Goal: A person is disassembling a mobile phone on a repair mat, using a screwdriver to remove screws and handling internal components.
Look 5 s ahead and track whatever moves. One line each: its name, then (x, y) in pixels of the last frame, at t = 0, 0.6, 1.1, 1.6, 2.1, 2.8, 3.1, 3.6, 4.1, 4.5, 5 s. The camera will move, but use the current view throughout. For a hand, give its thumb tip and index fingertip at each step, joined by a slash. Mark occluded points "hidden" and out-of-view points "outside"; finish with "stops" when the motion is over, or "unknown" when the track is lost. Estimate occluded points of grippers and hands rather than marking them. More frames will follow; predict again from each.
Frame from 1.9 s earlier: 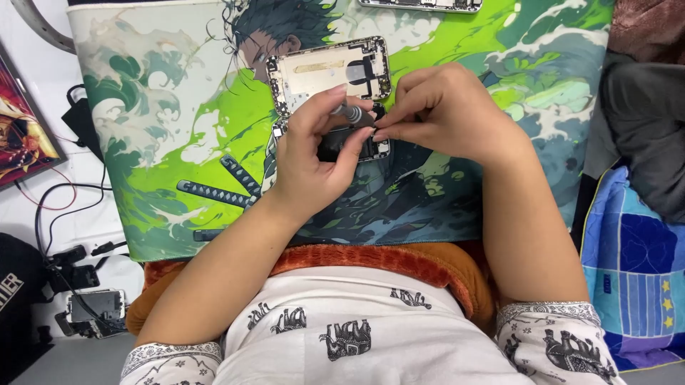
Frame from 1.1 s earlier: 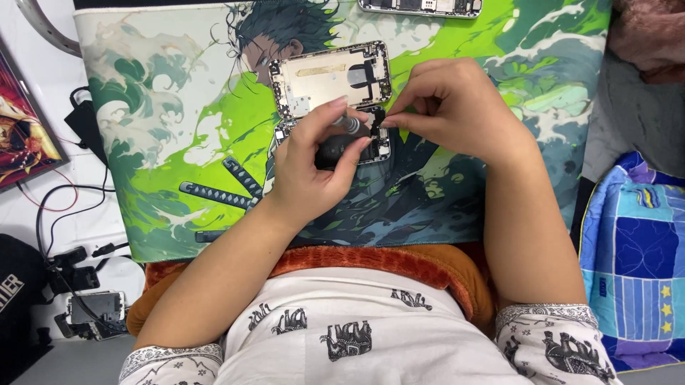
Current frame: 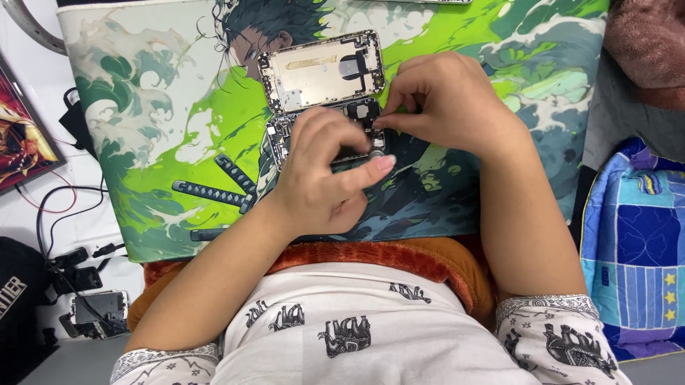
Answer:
gray metal precision screwdriver: (375, 153) (377, 148) (378, 144) (341, 113) (333, 110) (357, 113) (377, 134) (365, 124) (353, 114) (360, 115) hidden
left hand: (350, 172)/(390, 163) (374, 156)/(393, 145) (374, 154)/(377, 134) (353, 130)/(315, 90) (345, 126)/(307, 84) (364, 129)/(349, 88) (357, 156)/(395, 140) (348, 146)/(379, 125) (362, 129)/(346, 96) (367, 129)/(358, 93) (359, 139)/(382, 119)
right hand: (377, 121)/(392, 122) (392, 114)/(396, 122) (385, 117)/(397, 121) (367, 136)/(365, 124) (375, 106)/(376, 104) (377, 111)/(393, 112) (380, 110)/(394, 115) (384, 108)/(391, 115) (378, 111)/(379, 113) (380, 113)/(390, 116) (395, 111)/(399, 117)

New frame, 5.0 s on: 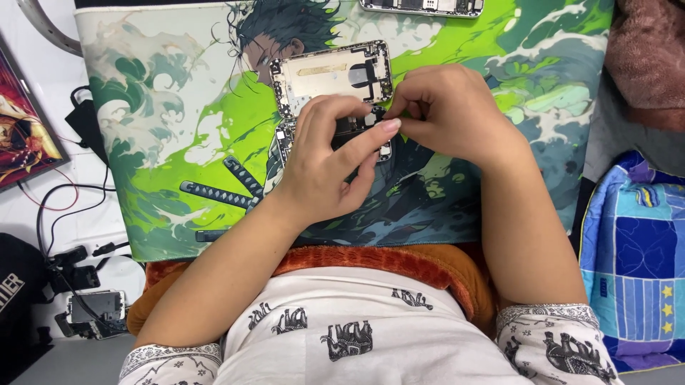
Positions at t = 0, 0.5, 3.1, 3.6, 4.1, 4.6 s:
gray metal precision screwdriver: hidden hidden hidden hidden (285, 292) (364, 136)
right hand: (403, 118)/(407, 125) (401, 115)/(406, 126) (391, 115)/(387, 111) (386, 116)/(384, 113) (380, 121)/(385, 119) (380, 122)/(395, 121)

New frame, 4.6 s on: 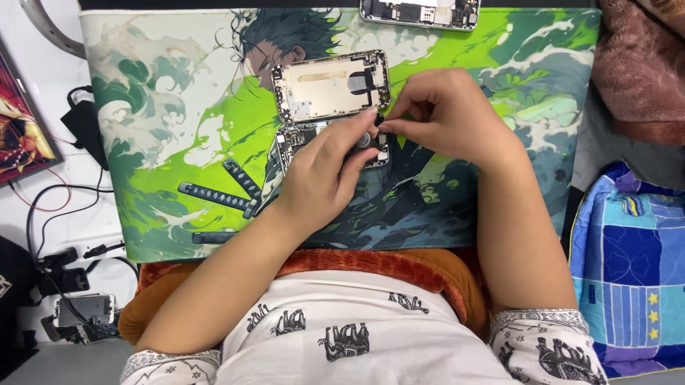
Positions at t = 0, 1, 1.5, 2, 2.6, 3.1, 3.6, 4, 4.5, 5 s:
gray metal precision screwdriver: (364, 140) (385, 170) (384, 161) (372, 147) (357, 130) (347, 121) (213, 54) outside hidden hidden
left hand: (374, 154)/(365, 115) (359, 188)/(398, 177) (381, 169)/(390, 149) (384, 168)/(394, 153) (368, 147)/(344, 104) (360, 138)/(321, 99) (223, 52)/(162, 35) outside outside outside
right hand: (379, 127)/(394, 126) (391, 129)/(402, 132) (385, 132)/(405, 132) (386, 132)/(407, 132) (382, 133)/(389, 132) (375, 146)/(375, 137) (373, 82)/(371, 83) (327, 89)/(344, 86) (330, 89)/(337, 85) (324, 87)/(332, 84)

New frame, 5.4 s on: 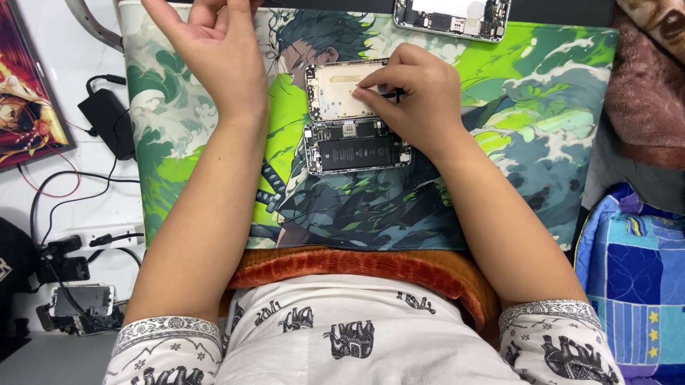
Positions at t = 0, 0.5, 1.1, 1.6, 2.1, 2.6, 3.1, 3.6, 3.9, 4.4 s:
gray metal precision screwdriver: hidden (274, 2) (352, 52) (356, 53) (371, 65) (379, 71) (375, 69) (403, 95) (414, 108) (415, 110)
left hand: outside (277, 2)/outside (362, 64)/(339, 18) (371, 69)/(338, 9) (380, 78)/(367, 39) (384, 83)/(383, 47) (384, 82)/(375, 42) (413, 117)/(401, 65) (421, 129)/(420, 84) (421, 129)/(425, 86)
right hand: (354, 89)/(364, 87) (408, 49)/(400, 61) (414, 45)/(406, 56) (370, 86)/(376, 84) (376, 85)/(382, 88) (384, 90)/(385, 93) (378, 89)/(384, 91) (449, 76)/(459, 99) (427, 100)/(456, 115) (415, 115)/(439, 120)

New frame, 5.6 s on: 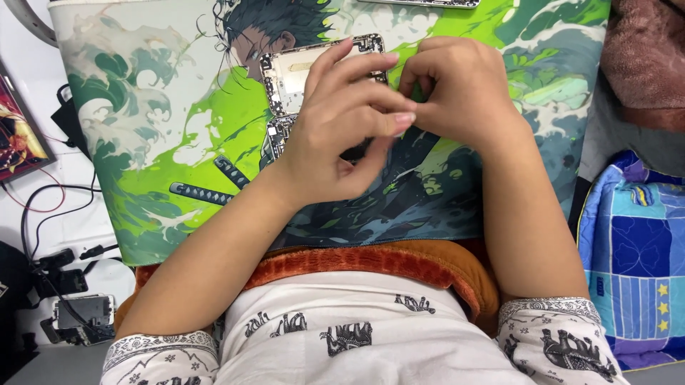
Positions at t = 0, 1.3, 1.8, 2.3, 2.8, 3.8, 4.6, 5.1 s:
gray metal precision screwdriver: hidden hidden (267, 41) (297, 50) (308, 58) (327, 75) (347, 98) (346, 98)
left hand: (396, 128)/(403, 131) (379, 126)/(407, 101) (286, 52)/outside (315, 63)/(269, 11) (324, 73)/(280, 21) (341, 87)/(313, 47) (361, 117)/(347, 73) (360, 116)/(347, 73)
right hand: (401, 101)/(412, 104) (414, 102)/(412, 102) (377, 74)/(412, 82) (353, 75)/(353, 80) (341, 92)/(342, 82) (346, 90)/(348, 91) (377, 108)/(411, 95) (377, 108)/(411, 95)

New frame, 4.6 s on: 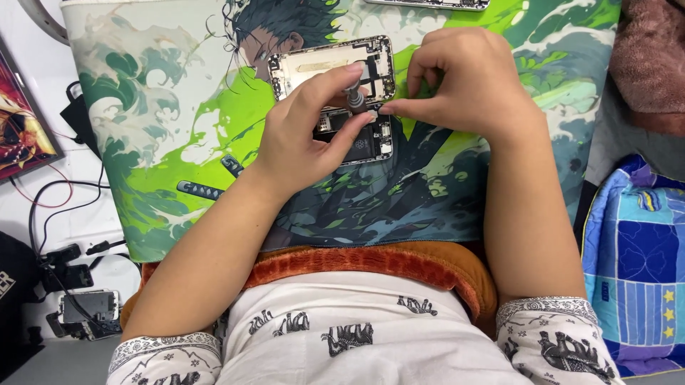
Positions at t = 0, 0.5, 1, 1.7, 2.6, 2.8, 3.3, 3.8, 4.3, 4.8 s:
gray metal precision screwdriver: (355, 99) (355, 100) (350, 96) (334, 82) (341, 90) (341, 92) hidden hidden hidden (324, 77)
left hand: (369, 118)/(356, 75) (368, 117)/(356, 75) (363, 112)/(345, 69) (347, 94)/(324, 48) (352, 104)/(337, 64) (354, 106)/(340, 67) (376, 119)/(361, 126) (370, 116)/(362, 123) (353, 108)/(363, 106) (337, 91)/(306, 42)

